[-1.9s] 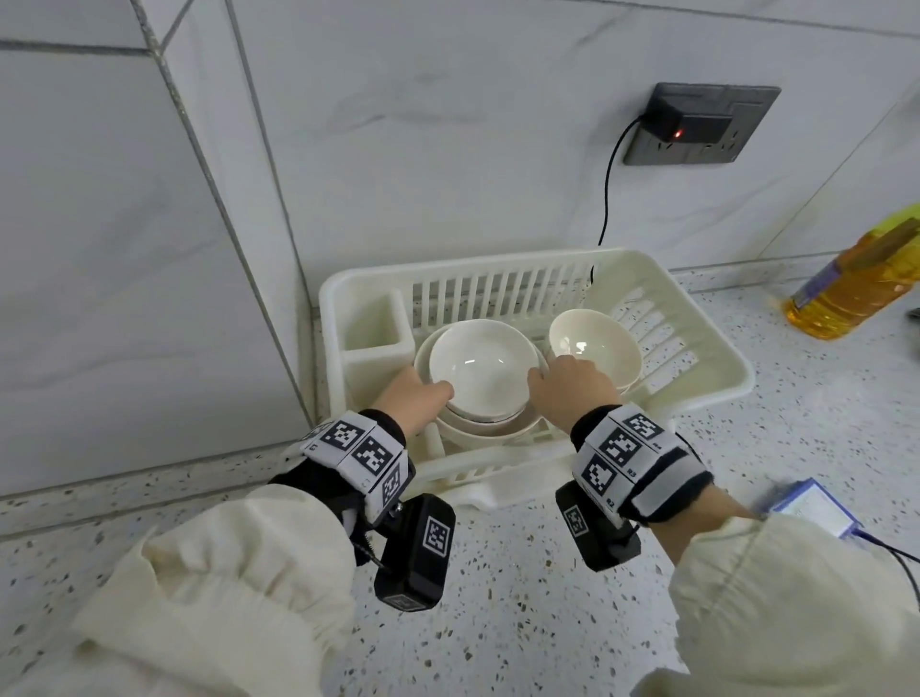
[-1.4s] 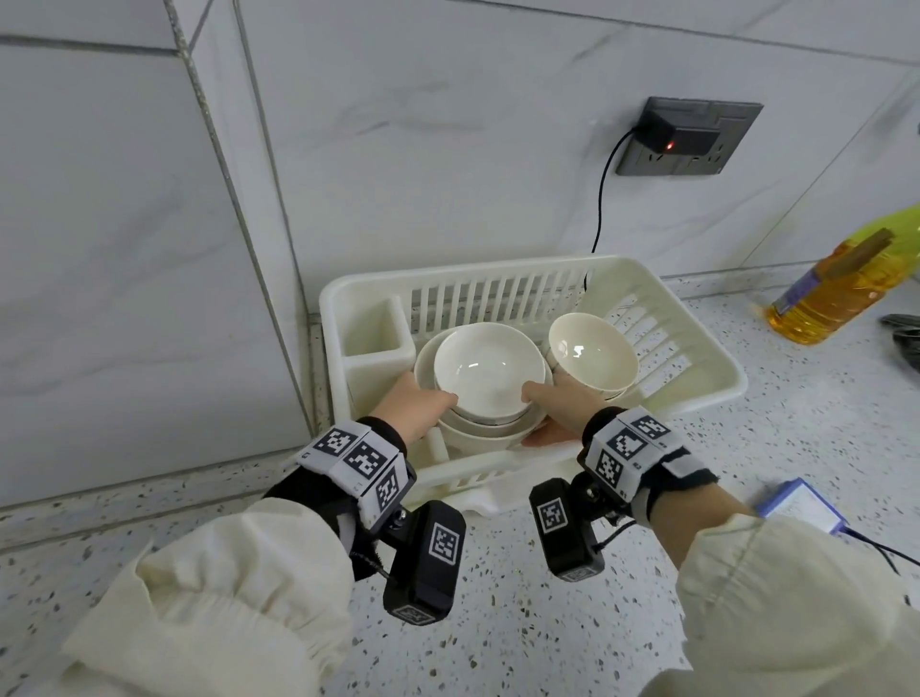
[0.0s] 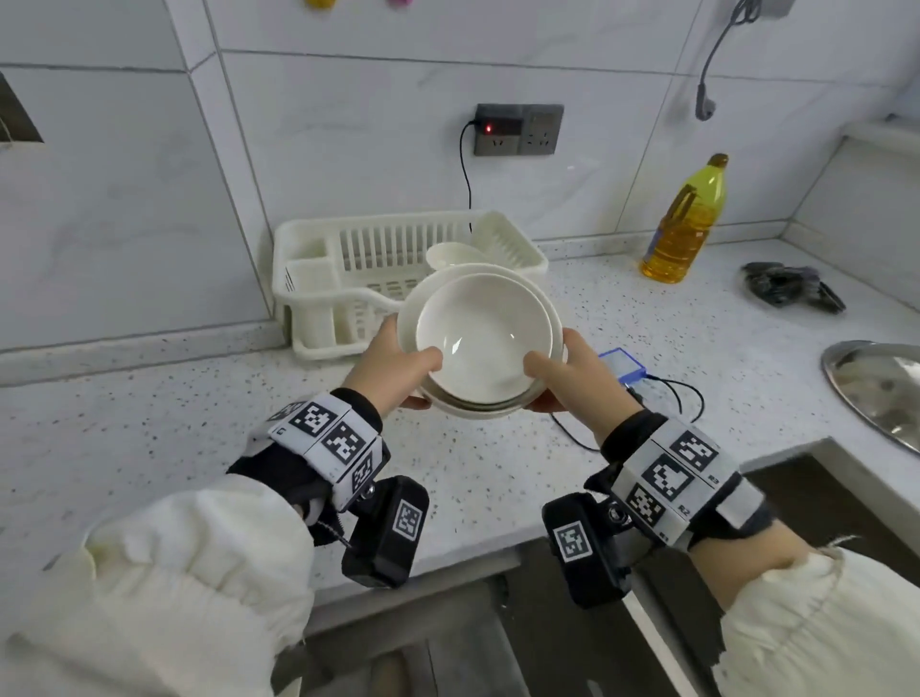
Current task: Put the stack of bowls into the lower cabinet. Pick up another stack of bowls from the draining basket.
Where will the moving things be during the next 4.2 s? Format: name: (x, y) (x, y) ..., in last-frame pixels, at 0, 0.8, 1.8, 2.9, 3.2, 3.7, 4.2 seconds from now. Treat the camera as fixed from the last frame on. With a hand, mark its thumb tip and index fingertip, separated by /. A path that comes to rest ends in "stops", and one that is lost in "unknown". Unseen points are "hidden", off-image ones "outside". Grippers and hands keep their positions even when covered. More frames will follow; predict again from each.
stack of white bowls: (482, 341) (492, 681) (355, 581) (351, 603) (350, 611) stops
left hand: (438, 355)/(423, 314) outside/(439, 645) (348, 589)/(334, 580) (431, 520)/(447, 509) (440, 346)/(460, 337) (430, 242)/(433, 242) (444, 268)/(440, 274)
right hand: (521, 360)/(529, 336) outside/(533, 647) (375, 575)/(384, 559) (490, 542)/(459, 547) (511, 375)/(486, 370) (482, 251)/(481, 246) (475, 271)/(490, 270)

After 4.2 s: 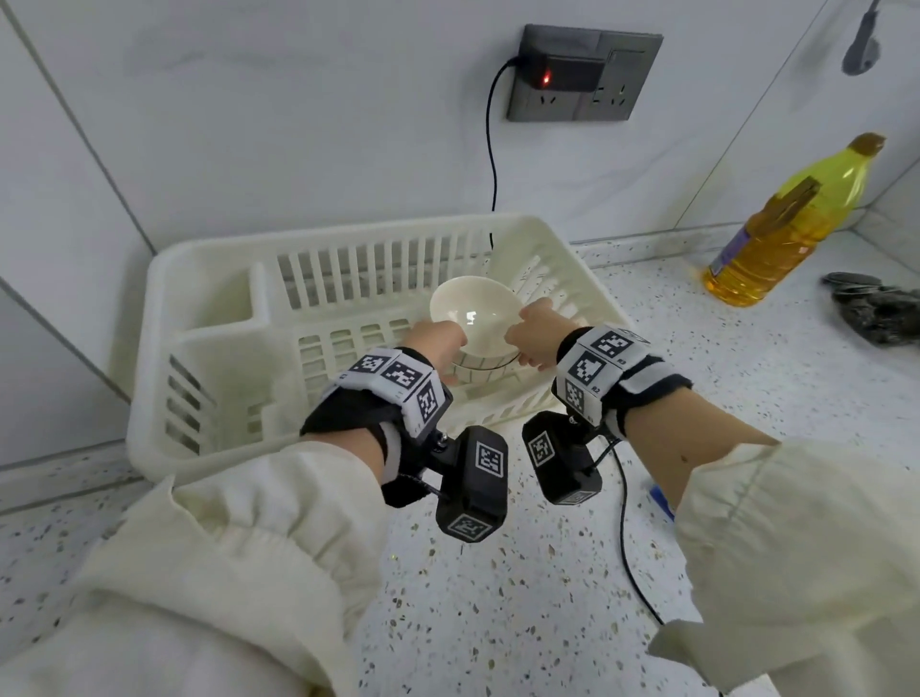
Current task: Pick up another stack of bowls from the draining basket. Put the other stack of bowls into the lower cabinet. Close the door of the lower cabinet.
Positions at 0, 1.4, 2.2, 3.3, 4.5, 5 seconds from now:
stack of cream bowls with grid pattern: (476, 322) outside outside (468, 689) outside outside
left hand: (463, 340)/(451, 333) outside outside outside outside outside
right hand: (509, 332)/(526, 317) outside outside outside/(478, 694) outside outside

